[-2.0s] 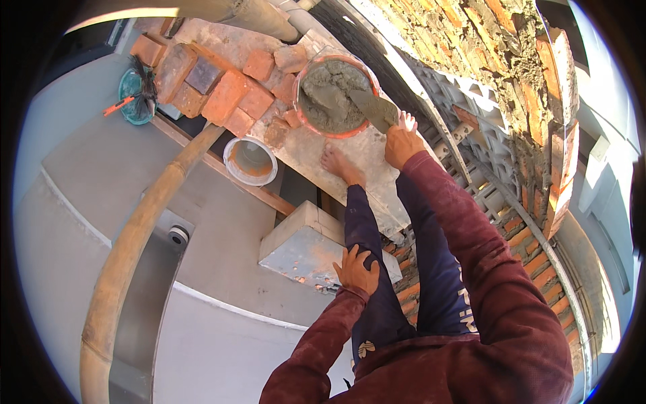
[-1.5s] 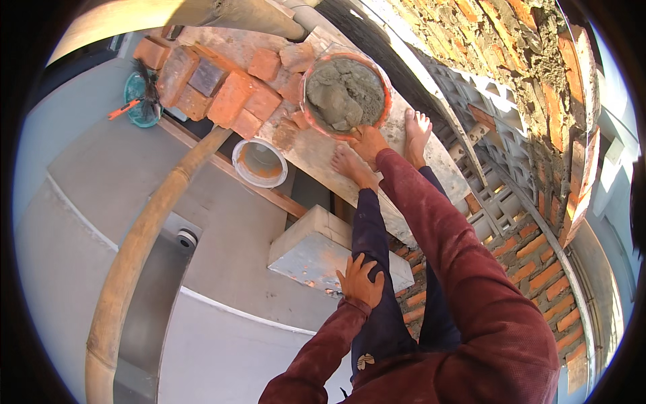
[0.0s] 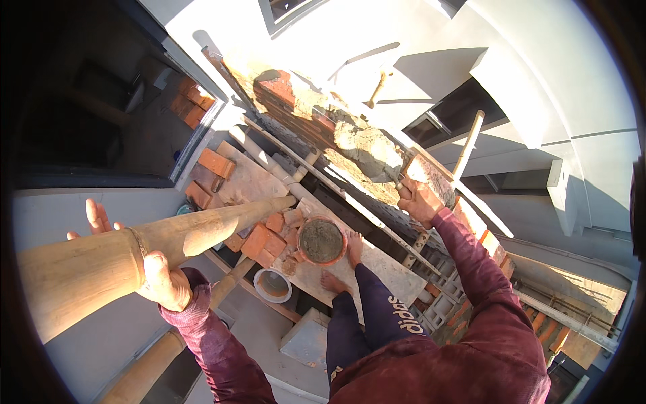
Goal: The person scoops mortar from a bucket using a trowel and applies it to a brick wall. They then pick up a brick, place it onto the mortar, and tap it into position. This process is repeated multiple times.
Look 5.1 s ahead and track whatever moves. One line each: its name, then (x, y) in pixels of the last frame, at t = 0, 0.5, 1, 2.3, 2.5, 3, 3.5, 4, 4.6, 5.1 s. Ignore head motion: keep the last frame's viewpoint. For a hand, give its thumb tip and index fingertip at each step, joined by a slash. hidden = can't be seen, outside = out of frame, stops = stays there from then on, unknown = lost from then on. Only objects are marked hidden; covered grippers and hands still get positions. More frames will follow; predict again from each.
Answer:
steel trowel with wooden handle: (376, 160) (338, 124) (339, 124) (328, 118) (332, 119) (341, 127) (369, 139) (341, 150) (355, 143) (363, 140)
left hand: (151, 250)/(77, 227) (132, 276)/(72, 248) (132, 283)/(79, 244) unknown
right hand: (403, 202)/(410, 198) (351, 145)/(352, 136) (357, 142)/(364, 145) (345, 138)/(350, 141) (351, 136)/(354, 139) (361, 141)/(363, 144) (390, 160)/(393, 161) (323, 168)/(328, 162) (375, 172)/(384, 175) (385, 159)/(388, 159)

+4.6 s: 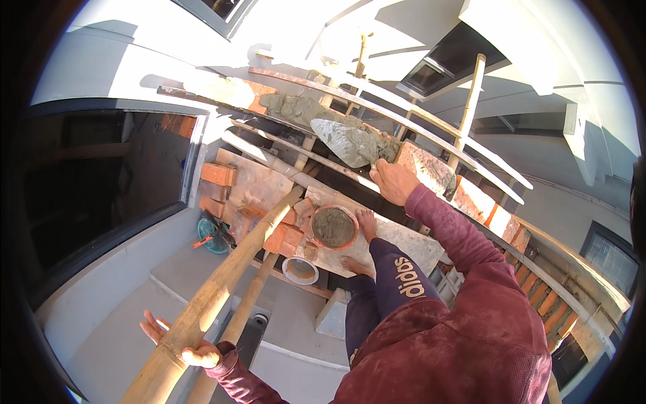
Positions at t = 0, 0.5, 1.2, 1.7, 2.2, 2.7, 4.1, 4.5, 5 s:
steel trowel with wooden handle: (349, 144) (362, 131) (357, 112) (372, 196) (343, 216) (337, 228) (353, 245) (419, 157) (421, 158)
left hand: (179, 350)/(143, 323) (184, 346)/(145, 319) (180, 352)/(144, 321) (213, 362)/(158, 334) (383, 321)/(371, 309) (383, 313)/(375, 306) (368, 313)/(360, 305) (341, 322)/(334, 313) (340, 315)/(337, 306)
right hand: (373, 173)/(384, 172) (388, 149)/(392, 147) (363, 106)/(372, 113) (402, 218)/(409, 210) (354, 223)/(354, 212) (349, 236)/(355, 235) (384, 267)/(390, 262) (449, 198)/(451, 193) (417, 180)/(423, 158)

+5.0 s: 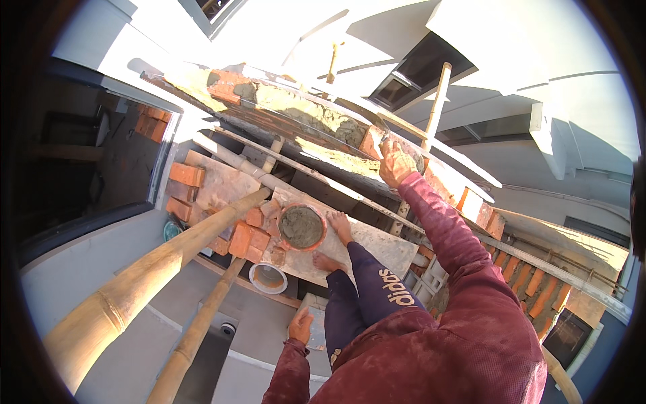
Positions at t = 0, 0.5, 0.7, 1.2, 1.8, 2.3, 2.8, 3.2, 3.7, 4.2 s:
steel trowel with wooden handle: (386, 139) (360, 143) (368, 148) (363, 164) (349, 188) (310, 209) (306, 231) (318, 226) (301, 235) (308, 235)
left hand: (311, 316)/(307, 308) (299, 311)/(297, 304) (305, 310)/(301, 301) (320, 320)/(316, 312) (339, 325)/(328, 316) (352, 316)/(339, 310) (351, 322)/(340, 315) stops
right hand: (383, 161)/(387, 140) (366, 166)/(375, 174) (382, 178)/(391, 179) (364, 195)/(370, 190) (356, 224)/(361, 217) (329, 221)/(329, 215) (321, 248)/(324, 242) (327, 242)/(334, 239) (310, 245)/(315, 246) (334, 249)/(336, 246)

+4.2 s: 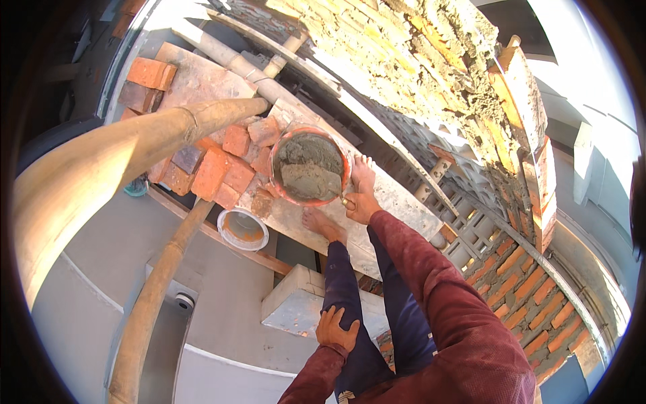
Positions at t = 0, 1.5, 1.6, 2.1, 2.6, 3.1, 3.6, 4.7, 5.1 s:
steel trowel with wooden handle: (314, 183) (481, 12) (475, 18) (485, 27) (369, 18) (431, 71) outside (335, 159) (319, 177)
left hand: (358, 323)/(343, 310) (367, 312)/(354, 296) (370, 314)/(356, 297) (368, 316)/(354, 298) (354, 311)/(345, 296) (359, 317)/(350, 303) (366, 320)/(357, 307) stops
right hand: (350, 210)/(354, 207) (523, 53)/(521, 82) (519, 59)/(519, 87) (524, 83)/(520, 77) (376, 86)/(390, 81) (419, 122)/(425, 114) (335, 39)/(336, 42) (348, 182)/(354, 167) (335, 192)/(340, 181)

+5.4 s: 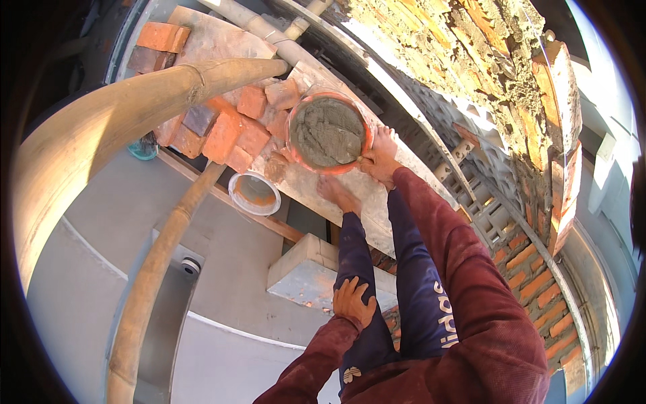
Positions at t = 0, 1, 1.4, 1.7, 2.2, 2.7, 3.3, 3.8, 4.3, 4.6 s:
steel trowel with wooden handle: (341, 143) hidden hidden hidden (406, 122) (356, 156) (345, 142) (345, 150) stops
orange clay brick: (222, 135) (222, 135) (222, 135) (222, 135) (222, 135) (222, 135) (230, 123) (315, 198) hidden hidden
left hand: (372, 299)/(365, 285) (373, 275)/(365, 263) (375, 276)/(367, 264) (372, 279)/(364, 267) (332, 242)/(321, 230) (242, 135)/(230, 107) (240, 149)/(236, 116) (305, 237)/(244, 152) (569, 119)/outside (424, 245)/(406, 196)
right hand: (360, 169)/(364, 170) outside unknown

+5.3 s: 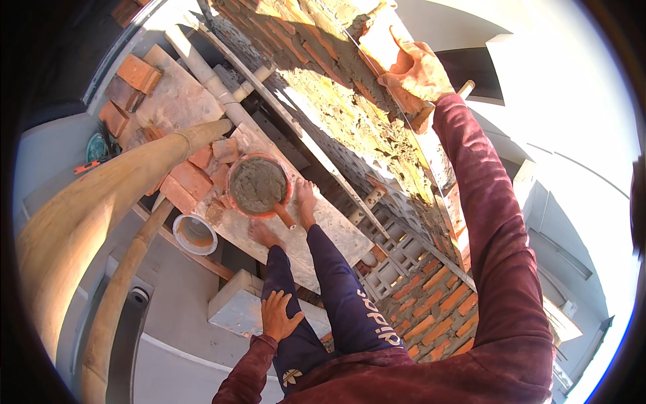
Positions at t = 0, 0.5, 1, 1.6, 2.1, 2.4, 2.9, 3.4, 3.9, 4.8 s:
steel trowel with wooden handle: (271, 199) (271, 199) (271, 199) (267, 198) (281, 197) (427, 108) (426, 71) (455, 34) (401, 22) (450, 74)
orange clay brick: (392, 56) (393, 63) (389, 63) (387, 66) (387, 66) (387, 66) (382, 66) (392, 59) (377, 67) (389, 64)
left hand: (301, 314)/(289, 295) (299, 311)/(288, 294) (298, 313)/(288, 296) (290, 315)/(280, 302) (277, 291)/(270, 283) (339, 98)/(325, 101) (371, 62)/(355, 72) (379, 64)/(359, 70) stops
right hand: (386, 79)/(397, 34) (377, 82)/(392, 31) (373, 81)/(390, 33) (279, 210)/(286, 202) (304, 228)/(305, 211) (415, 195)/(430, 173) (416, 140)/(426, 122) (432, 110)/(440, 91) (416, 76)/(415, 67) (432, 129)/(431, 116)

